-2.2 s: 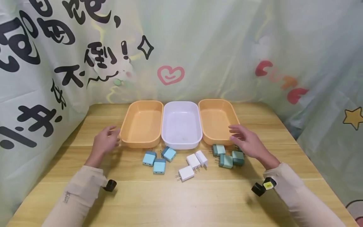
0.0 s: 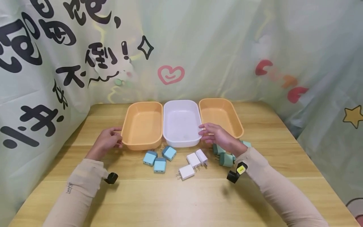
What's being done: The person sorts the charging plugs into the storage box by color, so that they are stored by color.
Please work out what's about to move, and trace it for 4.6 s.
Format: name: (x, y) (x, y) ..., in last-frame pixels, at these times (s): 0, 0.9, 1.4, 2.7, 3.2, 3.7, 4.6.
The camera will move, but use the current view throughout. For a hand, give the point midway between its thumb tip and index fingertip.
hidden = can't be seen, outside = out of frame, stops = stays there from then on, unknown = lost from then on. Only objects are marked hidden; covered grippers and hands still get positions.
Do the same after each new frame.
blue charging plug: (170, 153) (170, 153) (170, 153) (170, 153) (167, 154) (166, 155) (166, 159)
right hand: (205, 127) (196, 133) (186, 140) (172, 145) (167, 145) (164, 147) (167, 154)

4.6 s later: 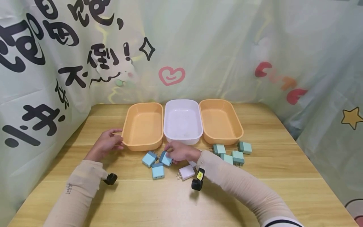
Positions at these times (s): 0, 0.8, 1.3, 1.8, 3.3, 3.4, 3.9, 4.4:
blue charging plug: (166, 159) (167, 154) (165, 146) (162, 138) (150, 123) (149, 123) (145, 126) (138, 126)
right hand: (168, 154) (169, 148) (167, 142) (165, 133) (155, 114) (154, 114) (150, 116) (154, 115)

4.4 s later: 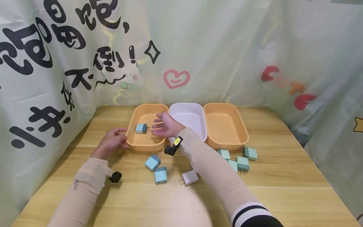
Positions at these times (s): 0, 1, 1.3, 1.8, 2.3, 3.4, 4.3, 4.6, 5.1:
right hand: (158, 118) (163, 124) (164, 132) (164, 145) (162, 158) (161, 164) (159, 163) (158, 162) (157, 167)

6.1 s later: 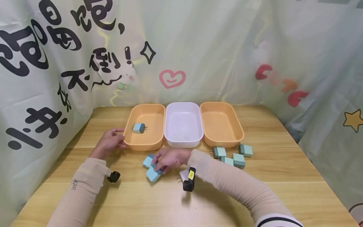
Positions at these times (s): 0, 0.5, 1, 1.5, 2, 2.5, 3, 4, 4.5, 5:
blue charging plug: (154, 173) (151, 162) (148, 153) (147, 144) (147, 133) (148, 127) (149, 125) (153, 128) stops
right hand: (155, 170) (154, 161) (151, 150) (149, 140) (152, 124) (156, 119) (157, 118) (161, 116) (156, 130) (153, 145)

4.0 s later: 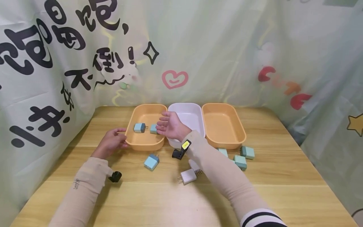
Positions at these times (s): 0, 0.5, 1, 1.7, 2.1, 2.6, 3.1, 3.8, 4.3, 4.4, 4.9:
blue charging plug: (151, 162) (151, 162) (151, 162) (151, 162) (152, 167) (152, 167) (152, 167) (150, 160) (146, 147) (146, 145) (147, 138)
right hand: (163, 116) (158, 130) (155, 145) (150, 153) (151, 160) (156, 167) (155, 166) (151, 157) (148, 144) (147, 142) (148, 134)

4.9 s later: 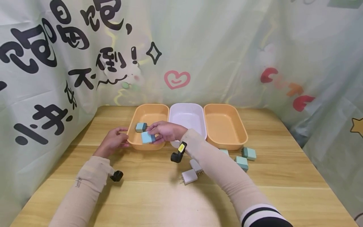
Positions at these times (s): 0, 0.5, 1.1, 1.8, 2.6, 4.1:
blue charging plug: (149, 137) (147, 135) (145, 135) (139, 138) stops
right hand: (149, 133) (148, 131) (147, 131) (149, 129) (158, 128) (179, 155)

